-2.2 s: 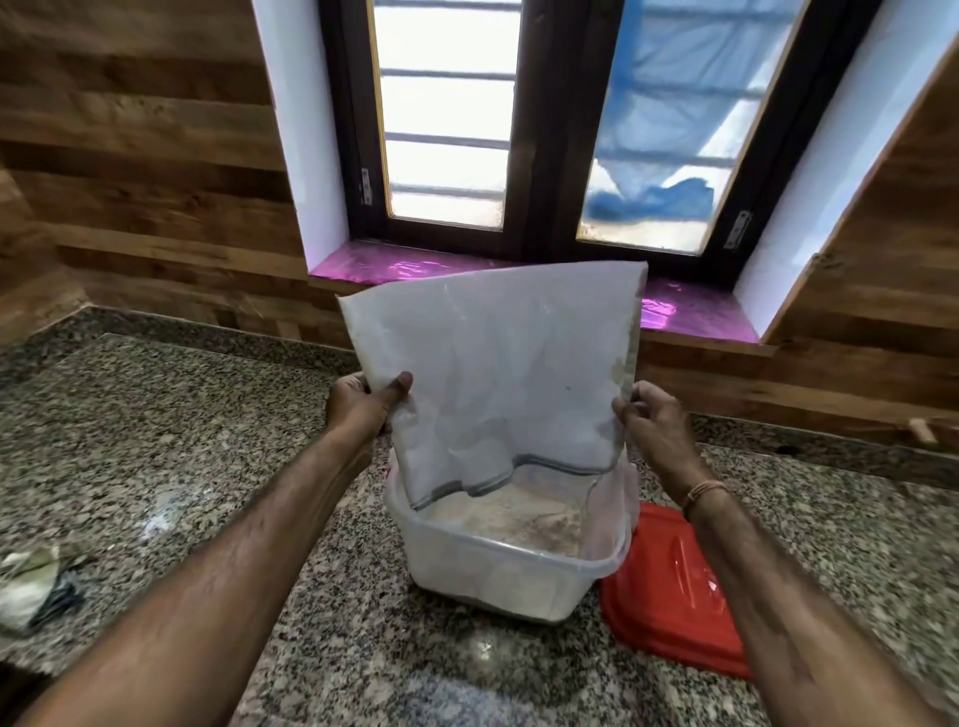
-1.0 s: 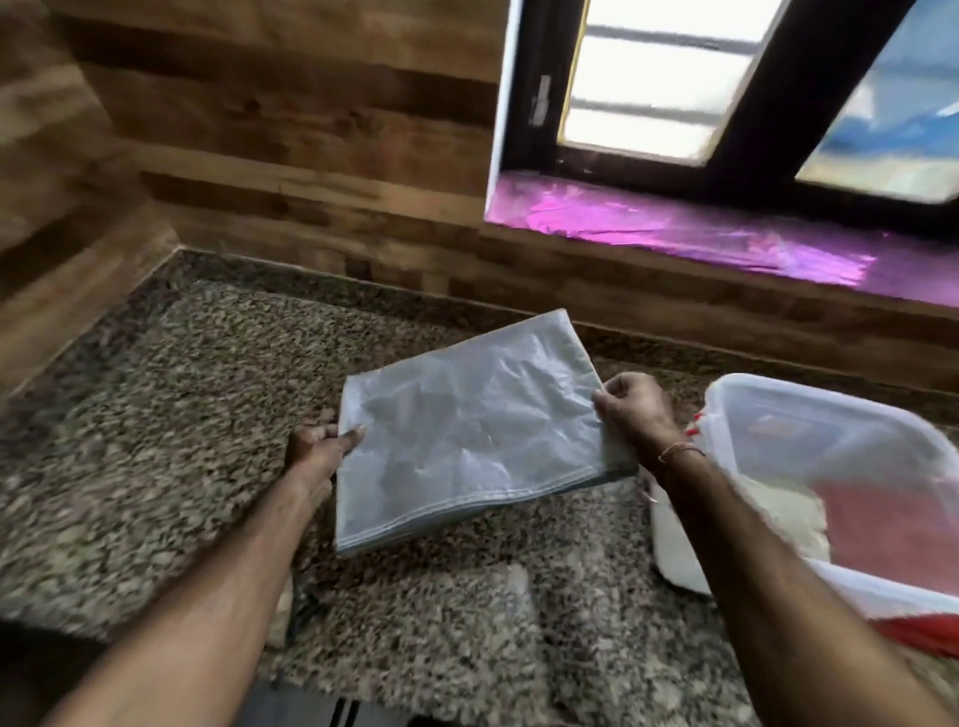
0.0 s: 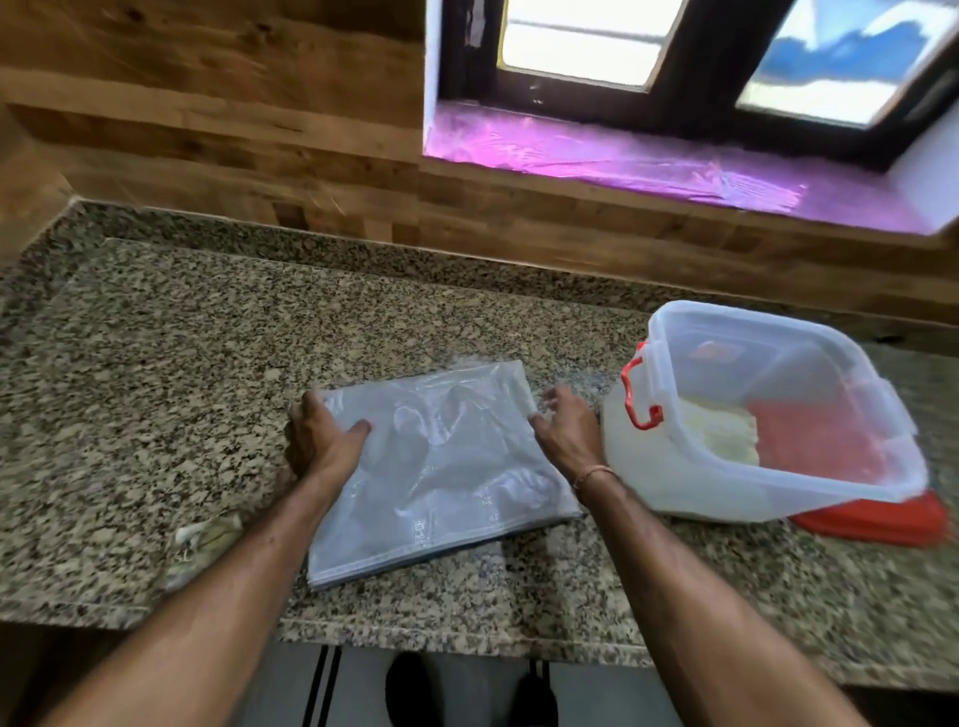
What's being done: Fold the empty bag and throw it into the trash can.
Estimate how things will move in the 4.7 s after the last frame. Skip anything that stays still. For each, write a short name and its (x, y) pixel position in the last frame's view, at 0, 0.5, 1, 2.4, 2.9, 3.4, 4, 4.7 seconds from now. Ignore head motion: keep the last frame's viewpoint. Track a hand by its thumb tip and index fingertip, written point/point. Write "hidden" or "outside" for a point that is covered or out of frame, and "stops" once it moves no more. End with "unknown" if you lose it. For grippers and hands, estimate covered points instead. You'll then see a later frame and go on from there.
white plastic bag: (435, 468) (410, 449) stops
red plastic lid: (862, 507) (862, 507) (859, 473) outside (839, 353) (771, 386) stops
left hand: (369, 423)/(328, 402) (697, 327)/(656, 298) (921, 407)/(862, 389) outside/(893, 328) (812, 324)/(767, 311) (722, 352)/(665, 336) (734, 354)/(646, 352) (722, 355)/(677, 342)
right hand: (533, 414)/(544, 400) (810, 316)/(823, 295) (917, 444)/(929, 438) outside (943, 353)/(936, 348) (887, 373)/(864, 382) (879, 380)/(850, 404) (894, 377)/(905, 361)

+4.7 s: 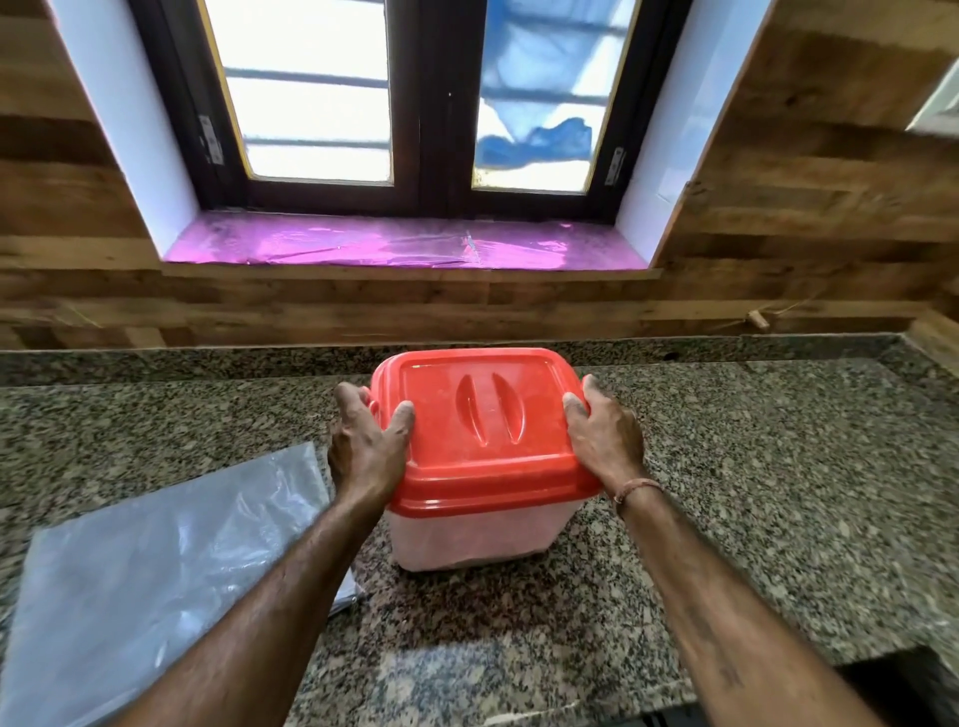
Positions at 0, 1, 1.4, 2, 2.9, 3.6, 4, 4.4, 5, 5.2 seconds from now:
white plastic bag: (165, 585) (165, 585) (165, 585) (165, 585) (241, 552) (262, 610) (229, 529) (221, 558) (246, 599) (226, 636)
translucent plastic box: (482, 534) (482, 405) (479, 403) (478, 388) stops
red plastic lid: (485, 420) (488, 307) (487, 307) (445, 313) stops
left hand: (405, 399)/(369, 395) (429, 290)/(411, 320) (426, 292)/(400, 315) (206, 507)/(138, 518) (142, 649)/(50, 620) (143, 611)/(120, 624) (103, 475)/(99, 497) (103, 609)/(98, 626) (177, 624)/(154, 583) (167, 631)/(136, 625)
right hand: (575, 389)/(595, 373) (540, 298)/(547, 323) (542, 296)/(552, 317) (321, 499)/(352, 459) (281, 581)/(299, 577) (337, 568)/(345, 586) (315, 453)/(310, 477) (299, 556)/(317, 567) (261, 590)/(272, 588) (250, 603)/(263, 607)

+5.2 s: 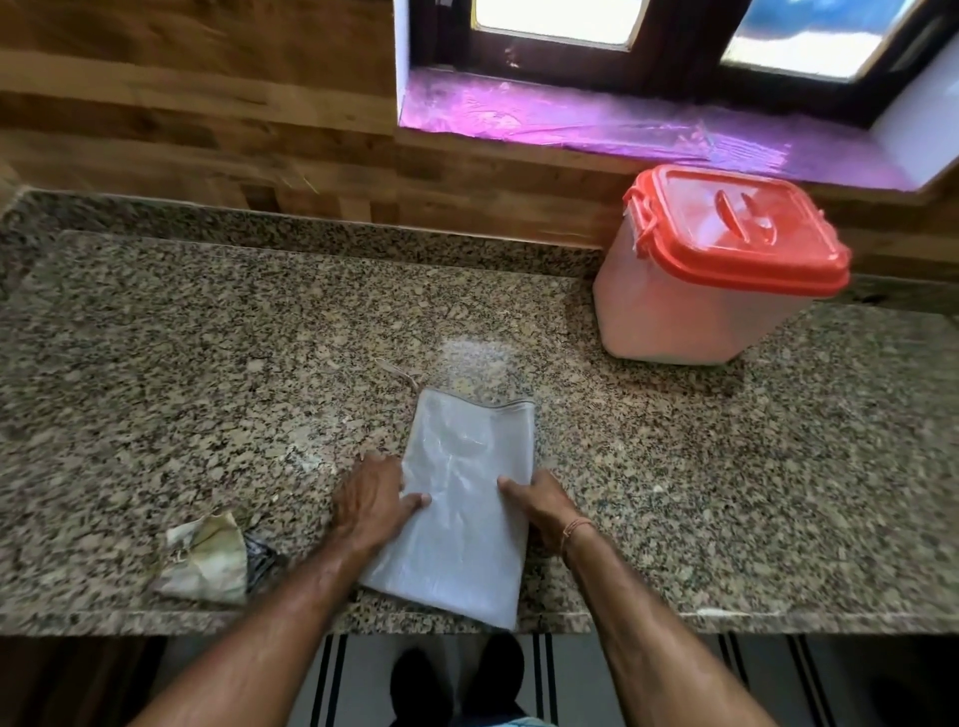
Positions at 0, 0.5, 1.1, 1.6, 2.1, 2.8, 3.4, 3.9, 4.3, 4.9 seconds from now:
white plastic bag: (462, 502) (457, 489) (456, 387) (465, 507) (281, 560) outside outside outside outside outside
left hand: (430, 491)/(402, 482) (422, 460)/(405, 472) (402, 371)/(392, 409) (433, 517)/(405, 508) (238, 600)/(191, 590) outside outside outside outside outside
right hand: (496, 482)/(501, 486) (507, 469)/(502, 475) (526, 396)/(522, 413) (515, 524)/(524, 520) (377, 519)/(389, 525) outside outside outside outside outside

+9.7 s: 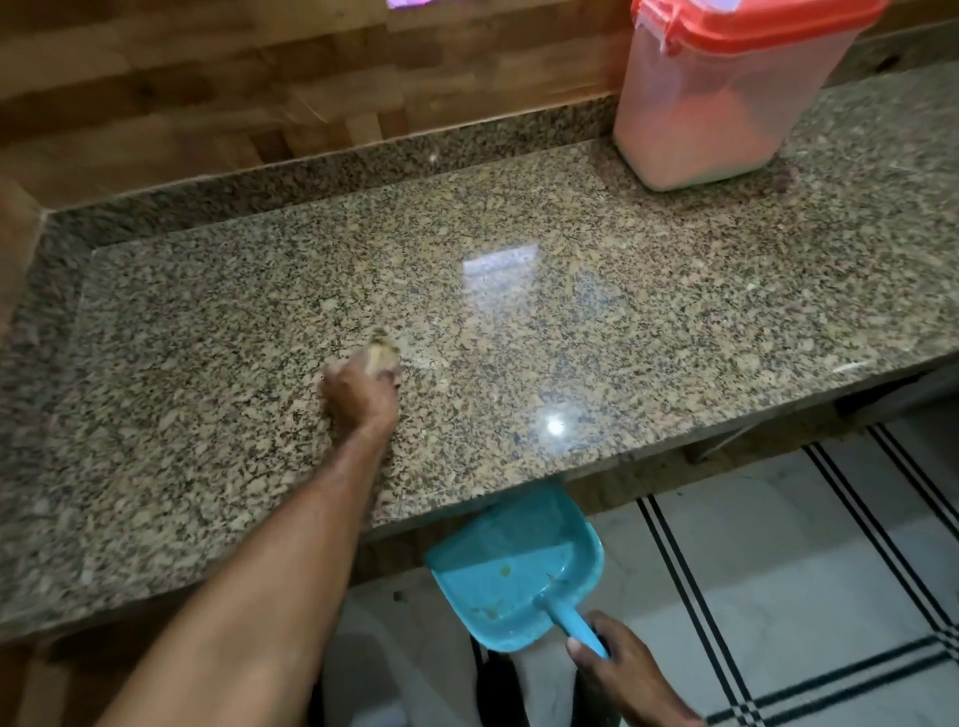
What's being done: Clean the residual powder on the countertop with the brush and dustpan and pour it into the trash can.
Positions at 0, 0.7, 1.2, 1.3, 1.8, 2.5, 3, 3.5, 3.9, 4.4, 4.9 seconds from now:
blue dustpan: (518, 565) (519, 555) (536, 559) (542, 562) (590, 560) (677, 542) (748, 514) (756, 502) (759, 478) (742, 460) (738, 448)
crumpled yellowish cleaning rag: (379, 360) (511, 367) (401, 408) (473, 409) (393, 463) (533, 412) (713, 365) (759, 362) (623, 354) (579, 279) (648, 235)
left hand: (378, 366)/(366, 349) (511, 366)/(496, 364) (396, 417)/(381, 412) (463, 409)/(447, 407) (370, 467)/(358, 477) (504, 427)/(494, 436) (663, 374)/(659, 380) (702, 371)/(689, 374) (585, 363)/(570, 374) (546, 284)/(531, 302) (631, 241)/(609, 253)
right hand: (571, 641)/(574, 644) (574, 639)/(573, 636) (592, 650)/(593, 651) (594, 649)/(592, 646) (664, 637)/(661, 637) (757, 612)/(744, 608) (819, 595)/(808, 592) (819, 576)/(807, 569) (826, 550)/(819, 551) (791, 513)/(779, 507) (773, 495)/(763, 488)

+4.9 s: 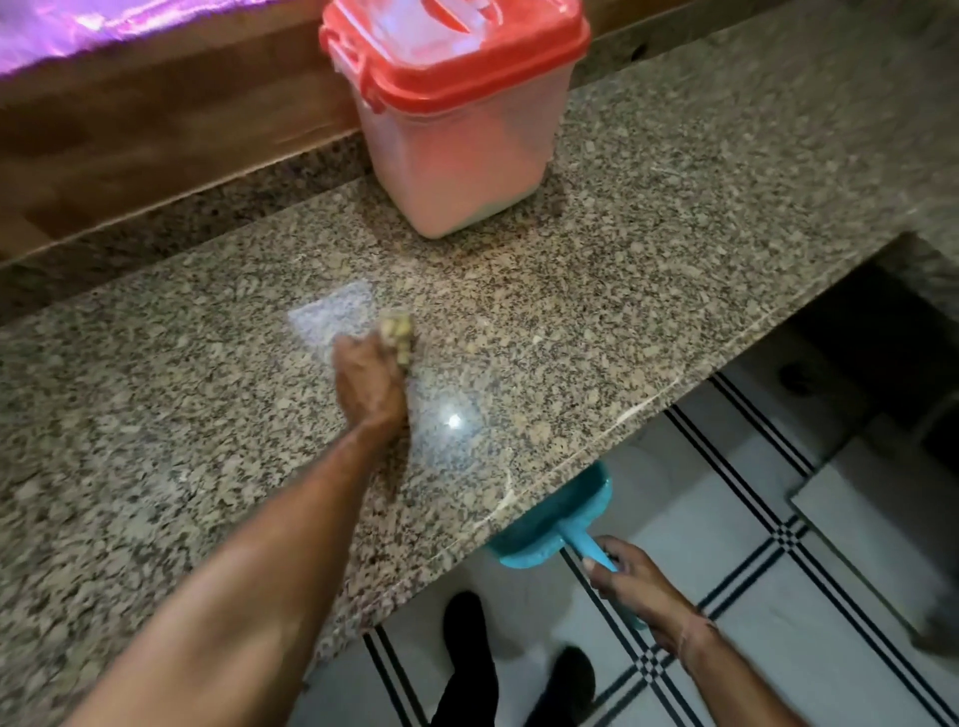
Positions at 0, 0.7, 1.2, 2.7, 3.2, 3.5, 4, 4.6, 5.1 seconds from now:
blue dustpan: (551, 517) (574, 504) (617, 485) (674, 469) (649, 498) (624, 524) (598, 538) (594, 540) (637, 522)
crumpled yellowish cleaning rag: (396, 337) (492, 280) (521, 297) (672, 389) (610, 396) (439, 436) (569, 423) (497, 471) (574, 407)
left hand: (394, 329)/(377, 342) (477, 282)/(476, 297) (504, 296)/(495, 299) (667, 383)/(664, 379) (599, 388)/(593, 389) (421, 445)/(426, 443) (555, 422)/(548, 424) (484, 497)/(474, 481) (560, 419)/(559, 422)
right hand: (585, 564)/(577, 558) (604, 563)/(597, 558) (665, 557)/(655, 547) (751, 537)/(737, 523) (723, 572)/(710, 560) (700, 602)/(686, 591) (674, 611)/(662, 605) (674, 597)/(659, 588) (719, 570)/(703, 563)

